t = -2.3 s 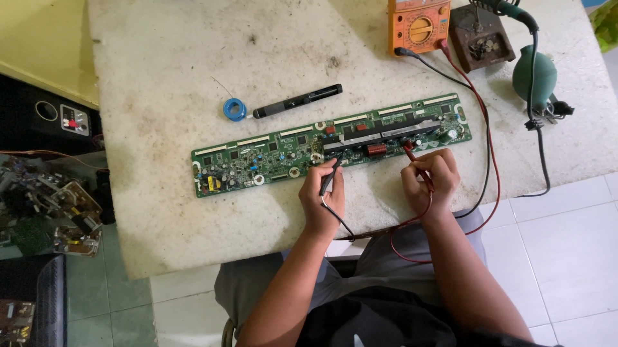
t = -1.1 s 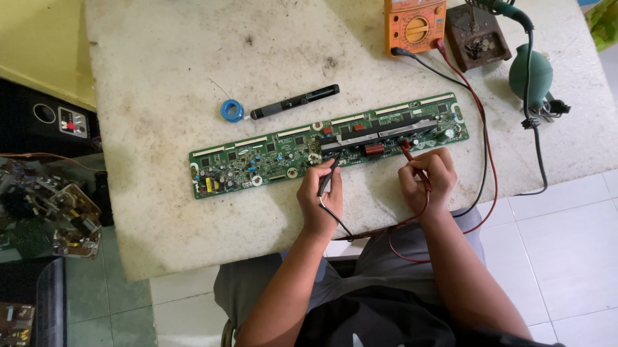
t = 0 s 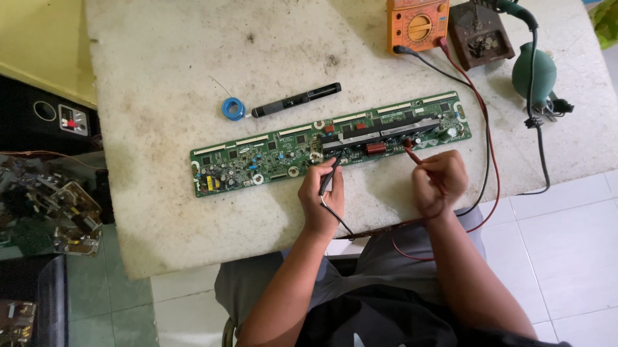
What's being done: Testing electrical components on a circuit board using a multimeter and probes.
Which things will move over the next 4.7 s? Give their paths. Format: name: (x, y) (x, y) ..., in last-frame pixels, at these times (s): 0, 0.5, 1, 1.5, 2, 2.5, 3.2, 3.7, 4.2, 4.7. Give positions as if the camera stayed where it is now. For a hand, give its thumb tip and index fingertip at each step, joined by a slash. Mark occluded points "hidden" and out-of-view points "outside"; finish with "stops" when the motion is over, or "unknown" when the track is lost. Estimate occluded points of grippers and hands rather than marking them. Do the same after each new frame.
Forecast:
black multimeter probe: (328, 175) (329, 177) (329, 177) (329, 177) (330, 177) (328, 177) (313, 181) stops
red multimeter probe: (418, 161) (454, 158) (449, 157) stops
left hand: (339, 168)/(333, 173) (338, 169)/(333, 173) (338, 168)/(333, 173) (338, 169)/(333, 174) (339, 168)/(333, 174) (338, 169)/(332, 174) (320, 172)/(314, 178) stops
right hand: (425, 167)/(424, 167) (461, 162)/(458, 165) (455, 161)/(451, 161) stops

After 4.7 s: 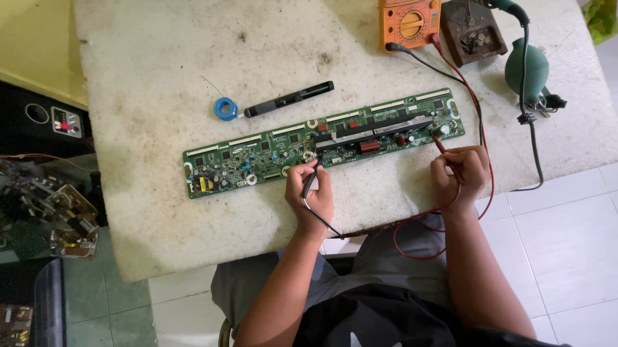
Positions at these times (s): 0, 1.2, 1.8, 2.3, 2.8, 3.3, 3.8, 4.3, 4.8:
black multimeter probe: (310, 179) (311, 180) (327, 183) stops
red multimeter probe: (443, 151) (443, 152) (443, 151) (443, 151) (443, 151) (444, 151) (444, 151) (414, 167) (405, 168)
left hand: (316, 168)/(312, 174) (317, 168)/(312, 175) (336, 175)/(330, 180) stops
right hand: (451, 157)/(447, 157) (449, 159)/(447, 157) (450, 160)/(448, 159) (450, 159)/(449, 159) (450, 159)/(449, 159) (449, 159)/(447, 159) (449, 158)/(447, 157) (422, 172)/(416, 175) (411, 172)/(409, 176)

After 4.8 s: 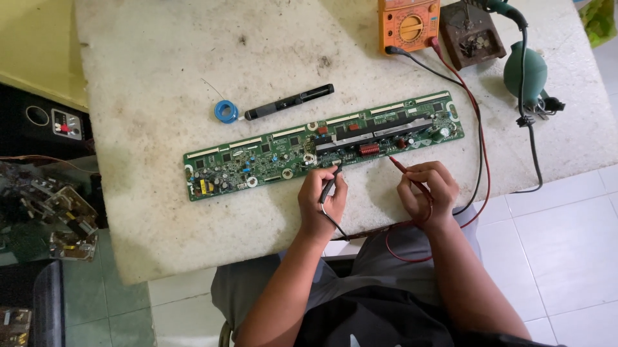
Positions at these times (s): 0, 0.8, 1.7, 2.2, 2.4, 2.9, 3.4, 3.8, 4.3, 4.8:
black multimeter probe: (329, 183) (333, 184) (332, 183) (333, 182) (318, 187) (286, 189) stops
red multimeter probe: (405, 171) (406, 172) (374, 179) (372, 176) (373, 178) (373, 179) (371, 178) (371, 178) (323, 184) (323, 184)
left hand: (338, 175)/(332, 180) (343, 175)/(336, 180) (343, 174)/(335, 179) (343, 174)/(335, 179) (329, 176)/(321, 183) (295, 178)/(287, 186) (290, 181)/(286, 188) stops
right hand: (410, 175)/(408, 179) (410, 174)/(409, 178) (380, 185)/(376, 190) (374, 181)/(373, 185) (375, 182)/(374, 185) (377, 182)/(375, 185) (376, 182)/(375, 186) (374, 184)/(374, 186) (326, 187)/(328, 190) (323, 190)/(324, 192)

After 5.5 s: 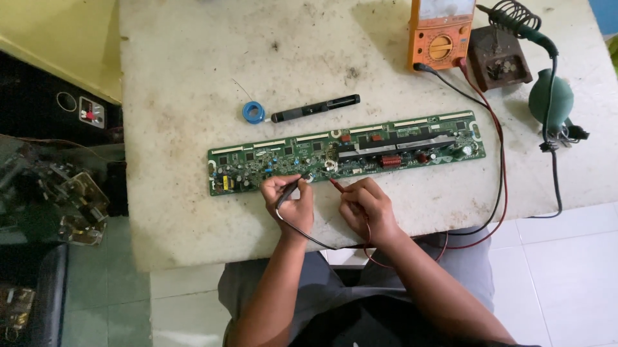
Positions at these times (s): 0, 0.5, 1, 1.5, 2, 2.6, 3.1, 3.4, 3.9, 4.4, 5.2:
black multimeter probe: (289, 190) (296, 190) (306, 192) (305, 192) (304, 192) (304, 191) (303, 191) (302, 192) (294, 187) stops
left hand: (300, 180)/(283, 185) (307, 181)/(296, 186) (312, 182)/(305, 189) (312, 182)/(304, 189) (311, 181)/(303, 189) (311, 181)/(304, 189) (311, 181)/(304, 189) (309, 181)/(302, 189) (302, 175)/(293, 184) stops

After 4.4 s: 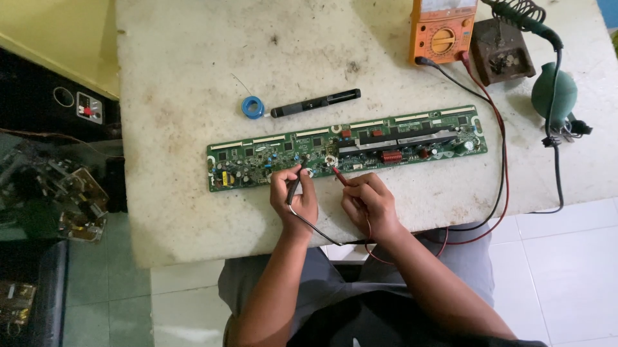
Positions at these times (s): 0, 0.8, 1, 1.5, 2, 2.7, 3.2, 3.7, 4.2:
black multimeter probe: (295, 184) (296, 184) (295, 184) (295, 185) (295, 185) (307, 190) stops
left hand: (301, 170)/(295, 180) (301, 171)/(295, 181) (300, 171)/(295, 181) (301, 171)/(295, 181) (302, 173)/(296, 182) (318, 178)/(309, 186) stops

